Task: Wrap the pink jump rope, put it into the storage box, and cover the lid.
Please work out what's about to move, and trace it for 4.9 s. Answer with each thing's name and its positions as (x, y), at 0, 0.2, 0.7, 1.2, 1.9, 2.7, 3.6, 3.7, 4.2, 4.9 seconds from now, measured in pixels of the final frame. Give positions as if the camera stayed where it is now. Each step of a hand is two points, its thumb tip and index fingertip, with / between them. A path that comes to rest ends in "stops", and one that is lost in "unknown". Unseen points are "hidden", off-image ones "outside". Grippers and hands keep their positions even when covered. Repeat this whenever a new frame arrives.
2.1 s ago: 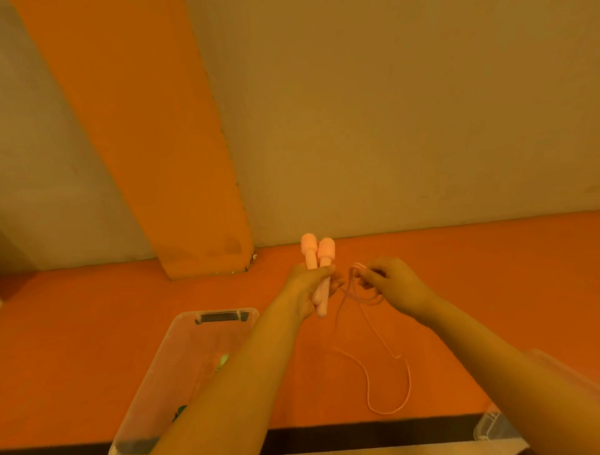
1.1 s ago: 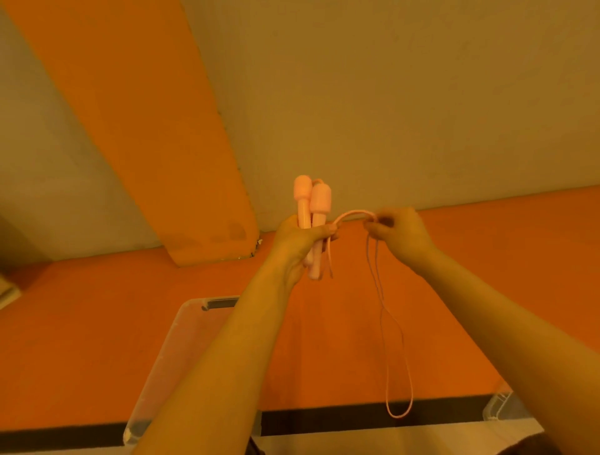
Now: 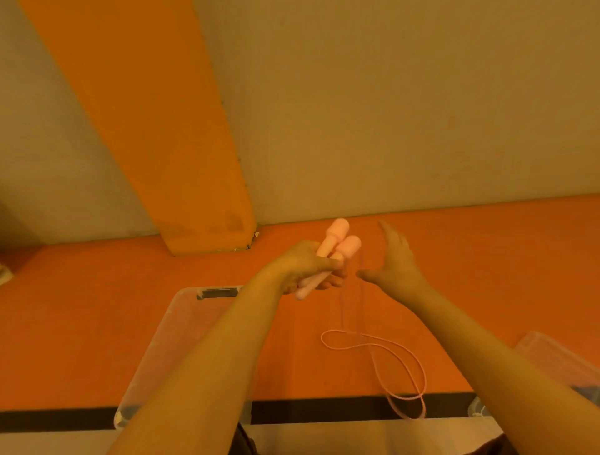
pink jump rope: (330, 260) (345, 271) (360, 268) (369, 256) (369, 251) (325, 212) (328, 228) (331, 229) (330, 224) (323, 230)
left hand: (341, 264)/(341, 260) (356, 281)/(358, 281) (371, 288)/(357, 272) (365, 266)/(354, 248) (374, 265)/(349, 250) (328, 216)/(309, 223) (336, 242)/(325, 240) (338, 243)/(332, 242) (331, 244)/(327, 237) (309, 249)/(310, 244)
right hand: (356, 273)/(380, 222) (353, 289)/(347, 228) (374, 274)/(364, 242) (382, 266)/(373, 231) (383, 261)/(372, 225) (366, 255)/(356, 261) (330, 272)/(318, 278) (328, 270)/(317, 278) (324, 284)/(314, 302) (386, 272)/(390, 288)

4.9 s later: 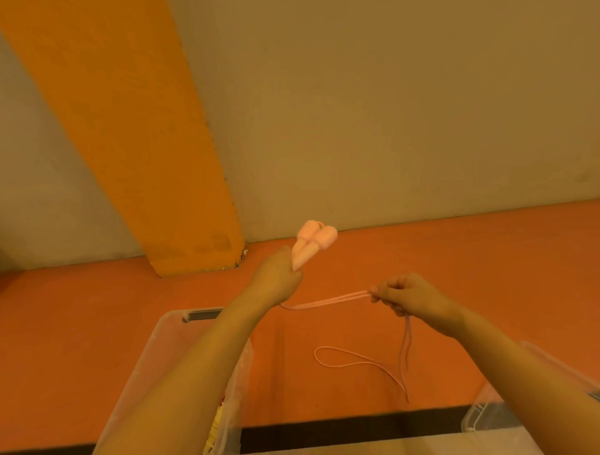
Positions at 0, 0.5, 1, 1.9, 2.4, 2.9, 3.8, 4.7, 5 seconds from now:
pink jump rope: (306, 250) (330, 268) (363, 316) (337, 264) (307, 256) (326, 288) (360, 304) (292, 259) (319, 289)
left hand: (292, 268)/(293, 263) (343, 291)/(313, 276) (358, 342)/(342, 305) (347, 280)/(343, 232) (318, 262)/(299, 229) (324, 305)/(309, 253) (354, 322)/(364, 270) (297, 274)/(277, 249) (311, 305)/(302, 274)
right hand: (368, 290)/(373, 305) (382, 276)/(383, 280) (374, 278)/(373, 277) (380, 274)/(371, 288) (338, 299)/(330, 311) (352, 291)/(367, 302) (387, 267)/(396, 288) (343, 301)/(344, 320) (352, 275)/(354, 297)

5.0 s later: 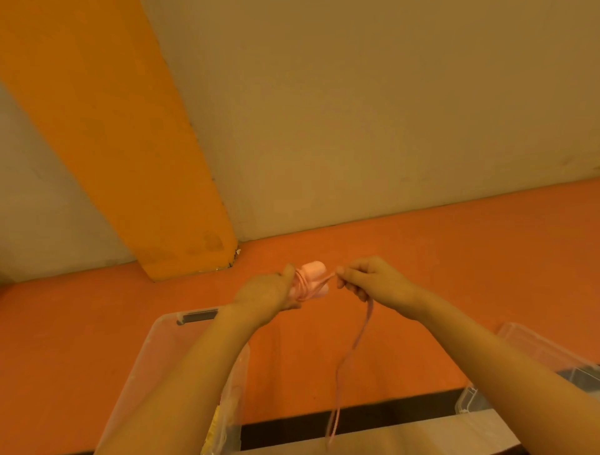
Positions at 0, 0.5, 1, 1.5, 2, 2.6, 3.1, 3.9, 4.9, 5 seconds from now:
pink jump rope: (306, 283) (359, 317) (339, 293) (295, 248) (311, 285) (371, 329) (349, 303) (304, 273) (355, 316) (351, 311)
left hand: (300, 300)/(290, 270) (345, 331)/(352, 280) (335, 313)/(342, 262) (301, 260)/(286, 232) (309, 301)/(306, 260) (357, 340)/(374, 290) (341, 320)/(354, 271) (304, 287)/(295, 247) (345, 328)/(367, 285) (341, 326)/(360, 281)
right hand: (336, 268)/(339, 290) (354, 271)/(366, 276) (386, 255)/(383, 280) (361, 276)/(358, 293) (336, 278)/(347, 296) (352, 267)/(380, 285) (380, 254)/(385, 283) (333, 290)/(334, 304) (369, 278)/(365, 281) (371, 280)/(367, 285)

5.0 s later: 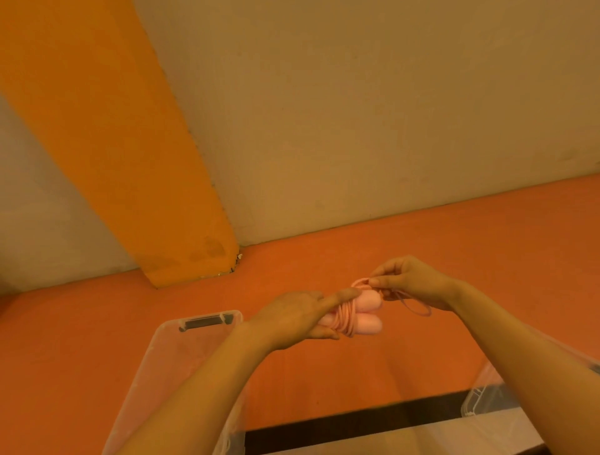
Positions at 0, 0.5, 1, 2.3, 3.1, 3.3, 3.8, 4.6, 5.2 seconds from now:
pink jump rope: (349, 315) (333, 291) (323, 279) (325, 268) (328, 271) (326, 271) (318, 266) (328, 265) (323, 268)
left hand: (340, 330)/(357, 284) (332, 312)/(338, 262) (322, 297)/(322, 253) (334, 273)/(316, 243) (334, 278)/(319, 246) (332, 280)/(317, 246) (327, 274)/(307, 242) (334, 280)/(314, 240) (325, 282)/(314, 244)
right hand: (369, 283)/(365, 289) (371, 270)/(368, 286) (367, 276)/(361, 287) (333, 292)/(328, 285) (330, 297)/(328, 293) (327, 294)/(326, 291) (310, 302)/(314, 281) (328, 313)/(323, 302) (378, 281)/(377, 284)

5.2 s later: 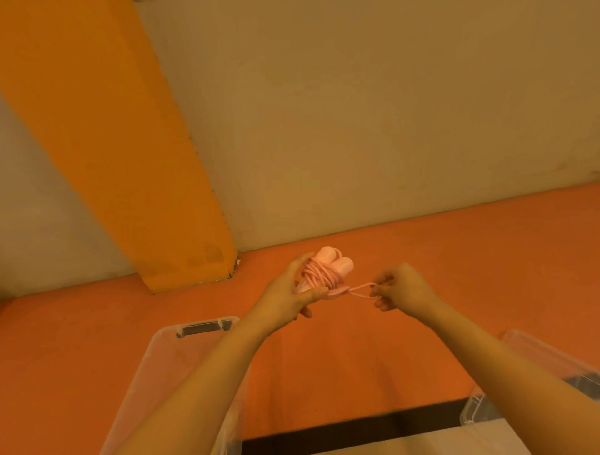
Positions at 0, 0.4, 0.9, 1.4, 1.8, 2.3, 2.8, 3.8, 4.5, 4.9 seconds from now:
pink jump rope: (323, 274) (345, 286) (348, 295) (344, 317) (345, 317) (344, 318) (335, 299) (268, 297) (186, 354) (186, 400)
left hand: (326, 288)/(314, 251) (339, 305)/(339, 260) (340, 315)/(345, 268) (339, 335)/(348, 289) (344, 336)/(336, 270) (340, 334)/(344, 289) (331, 314)/(334, 278) (282, 307)/(265, 277) (191, 367)/(187, 360) (184, 413)/(184, 407)
right hand: (378, 288)/(376, 290) (402, 267)/(398, 266) (392, 251)/(386, 254) (372, 275)/(363, 274) (353, 284)/(340, 287) (354, 293)/(343, 288) (364, 288)/(362, 287) (288, 298)/(289, 296) (187, 365)/(201, 346) (181, 411)/(194, 392)

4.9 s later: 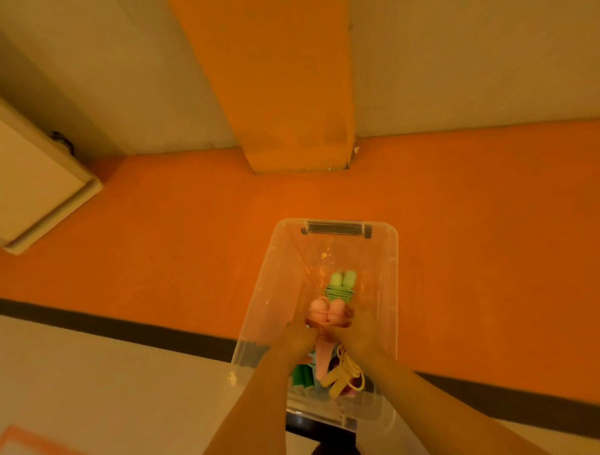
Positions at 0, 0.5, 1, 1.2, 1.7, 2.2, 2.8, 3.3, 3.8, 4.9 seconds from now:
pink jump rope: (327, 316) (340, 323) (362, 315) stops
clear plastic lid with black handle: outside outside outside outside outside outside outside outside (344, 301) (322, 306)
left hand: (322, 328)/(316, 316) (321, 313)/(316, 294) (486, 253)/(459, 217) outside outside outside outside (587, 212)/(536, 179) (299, 282)/(274, 257) (293, 267)/(272, 245)
right hand: (321, 327)/(333, 307) (325, 320)/(333, 297) (528, 249)/(543, 213) outside outside outside outside outside (368, 301)/(427, 259) (334, 225)/(349, 198)

